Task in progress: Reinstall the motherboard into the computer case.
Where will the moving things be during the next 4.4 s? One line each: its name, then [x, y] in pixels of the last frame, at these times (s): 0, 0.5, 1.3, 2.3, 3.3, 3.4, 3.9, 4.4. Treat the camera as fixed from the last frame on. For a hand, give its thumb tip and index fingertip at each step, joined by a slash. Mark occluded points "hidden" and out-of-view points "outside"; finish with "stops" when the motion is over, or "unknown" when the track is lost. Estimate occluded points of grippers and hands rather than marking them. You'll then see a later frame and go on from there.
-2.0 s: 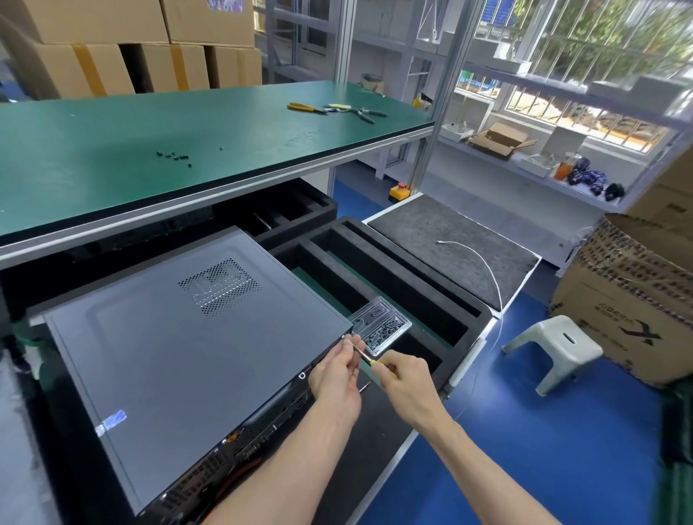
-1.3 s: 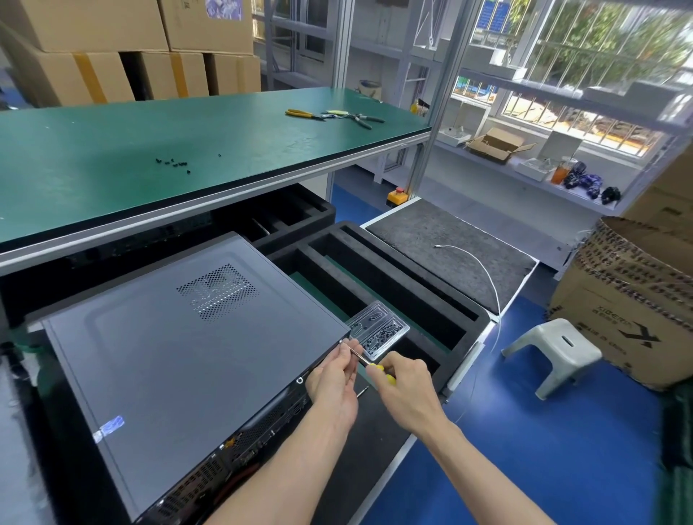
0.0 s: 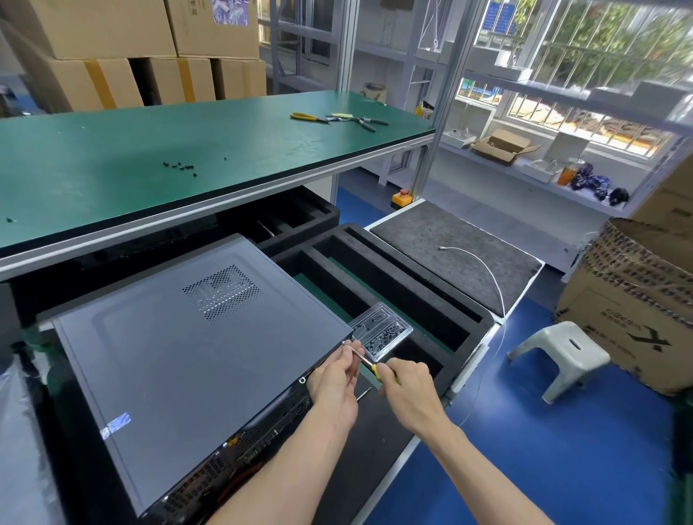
yellow and black screwdriver: [375, 369] [374, 369] [380, 370] [388, 377] [293, 466] [273, 482] [261, 489] [259, 493]
left hand: [353, 348]/[356, 344] [351, 348]/[357, 343] [349, 343]/[356, 345] [343, 365]/[349, 366] [273, 390]/[264, 378] [270, 392]/[257, 378] [265, 391]/[236, 388] [263, 390]/[237, 388]
right hand: [382, 362]/[388, 389] [379, 364]/[384, 385] [373, 370]/[385, 375] [387, 376]/[392, 391] [291, 470]/[294, 473] [278, 484]/[278, 494] [265, 487]/[254, 509] [267, 490]/[255, 515]

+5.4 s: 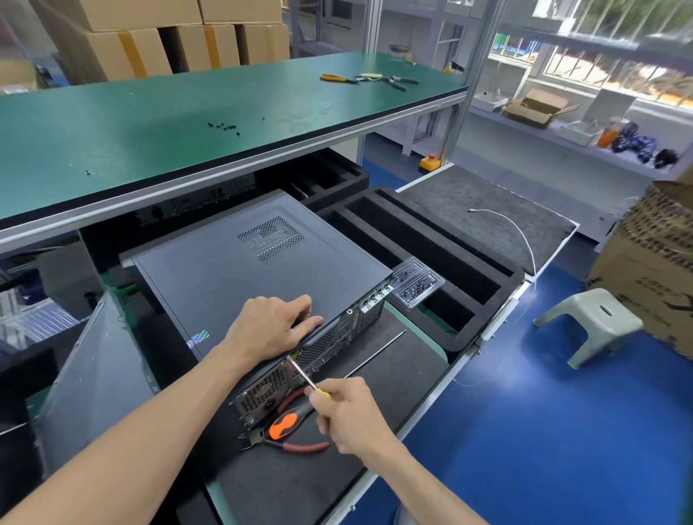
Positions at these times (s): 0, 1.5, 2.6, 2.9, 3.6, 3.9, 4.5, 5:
right hand: [315, 392]/[309, 406] [310, 398]/[321, 402] [318, 391]/[321, 416] [325, 386]/[319, 421] [323, 385]/[322, 415] [316, 389]/[322, 399] [313, 397]/[327, 398] [322, 383]/[323, 405]

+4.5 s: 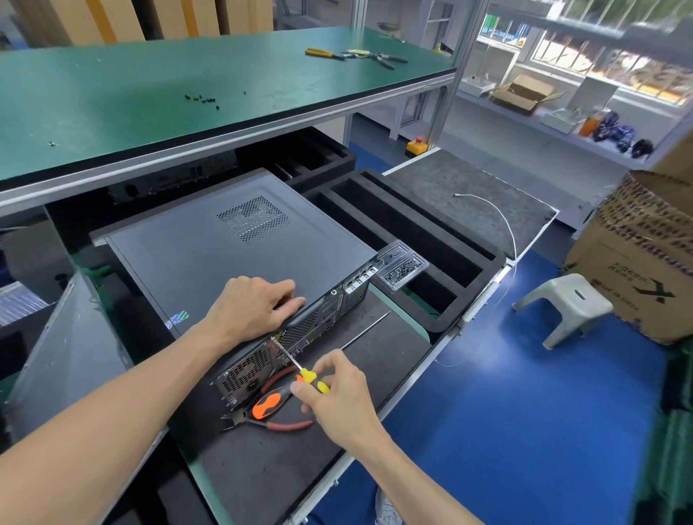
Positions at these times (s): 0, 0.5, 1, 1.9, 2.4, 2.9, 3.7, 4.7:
yellow and black screwdriver: [307, 376] [306, 374] [310, 372] [314, 365] [327, 358] [338, 327] [382, 304] [395, 300]
left hand: [301, 295]/[276, 299] [301, 296]/[276, 300] [300, 297]/[276, 300] [280, 344]/[292, 331] [274, 332]/[277, 327] [316, 277]/[309, 275] [384, 211]/[393, 224] [401, 232]/[400, 240]
right hand: [296, 376]/[311, 377] [306, 362]/[306, 384] [300, 372]/[313, 377] [299, 371]/[315, 368] [328, 361]/[334, 367] [339, 331]/[336, 335] [370, 310]/[372, 313] [384, 307]/[386, 309]

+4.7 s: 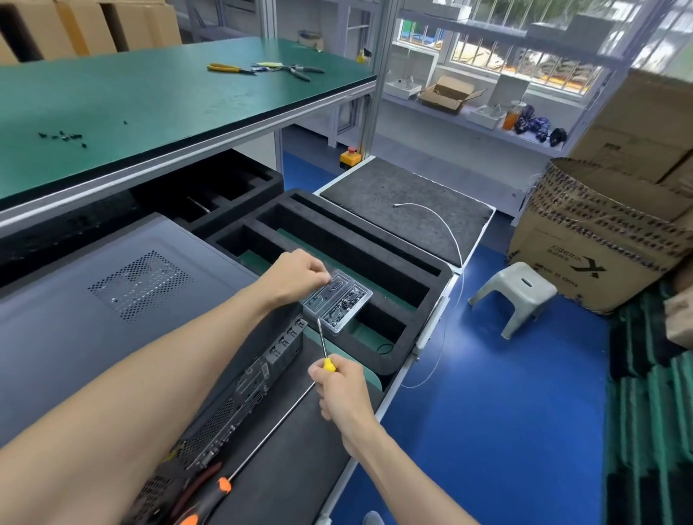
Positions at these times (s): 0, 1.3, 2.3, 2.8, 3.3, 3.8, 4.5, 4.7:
yellow and black screwdriver: [328, 364] [237, 395] [234, 379] [274, 349] [357, 297] [403, 281] [416, 281] [414, 283]
gray vented case side panel: [108, 352] [110, 363] [116, 364] [148, 319] [260, 257] [316, 246] [342, 254] [339, 258]
left hand: [327, 276]/[328, 285] [222, 355]/[247, 326] [218, 340]/[233, 309] [229, 300]/[238, 274] [232, 269]/[232, 246] [287, 260]/[289, 240] [319, 277]/[316, 257] [312, 283]/[317, 267]
right hand: [317, 374]/[318, 378] [192, 404]/[212, 414] [179, 394]/[207, 385] [216, 364]/[235, 349] [314, 301]/[336, 293] [369, 278]/[382, 275] [390, 279]/[400, 275] [388, 283]/[399, 277]

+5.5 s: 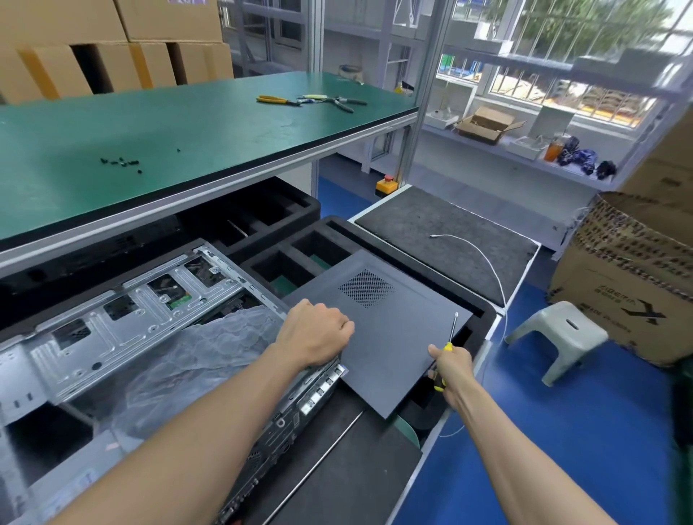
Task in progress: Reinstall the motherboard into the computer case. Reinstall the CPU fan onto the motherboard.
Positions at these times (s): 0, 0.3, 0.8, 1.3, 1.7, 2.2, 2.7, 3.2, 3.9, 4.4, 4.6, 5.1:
yellow and black screwdriver: [447, 350] [448, 346] [395, 320] [333, 333] [291, 365] [292, 355] [266, 341] [302, 319] [286, 337] [278, 337] [258, 350] [265, 356]
gray vented case side panel: [375, 323] [365, 355] stops
translucent white plastic wrap: [195, 363] [195, 363] [195, 363] [195, 363] [207, 365] [231, 353] [205, 284] [267, 325] [333, 262] [355, 300] stops
left hand: [341, 317]/[324, 334] [342, 319]/[323, 340] [336, 321]/[328, 338] [277, 346]/[282, 339] [229, 432]/[262, 392] [217, 334]/[212, 357] [150, 270]/[168, 283] [249, 344]/[211, 312] [310, 256]/[309, 252] [241, 318]/[249, 316] [223, 373]/[224, 370] [237, 404]/[219, 354]
right hand: [430, 350]/[432, 353] [429, 348]/[438, 344] [376, 317]/[373, 313] [323, 338]/[321, 342] [300, 377]/[289, 368] [302, 373]/[284, 367] [228, 344]/[220, 345] [260, 324]/[268, 322] [284, 349]/[283, 331] [274, 336]/[268, 339] [255, 352]/[260, 347] [257, 358]/[254, 348]

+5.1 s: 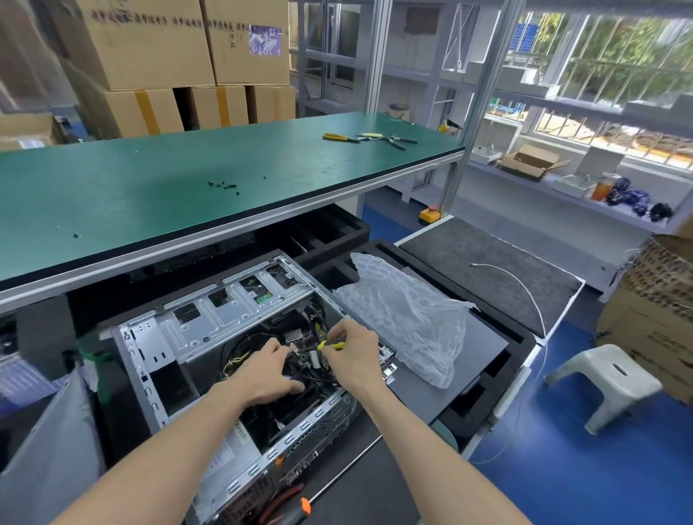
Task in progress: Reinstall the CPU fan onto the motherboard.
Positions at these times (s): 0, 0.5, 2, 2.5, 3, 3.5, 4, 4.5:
yellow and black screwdriver: [335, 345] [328, 344] [294, 335] [290, 339] [292, 337] [297, 330] [286, 331] [292, 331]
left hand: [307, 383]/[291, 343] [300, 387]/[301, 355] [310, 394]/[294, 346] [309, 394]/[295, 347] [309, 393]/[296, 349] [309, 391]/[293, 343] stops
right hand: [328, 346]/[326, 338] [320, 343]/[326, 335] [303, 321]/[305, 320] [308, 327]/[307, 324] [300, 321]/[308, 325] [305, 328]/[301, 330] [291, 330]/[295, 325] [295, 333]/[291, 326]

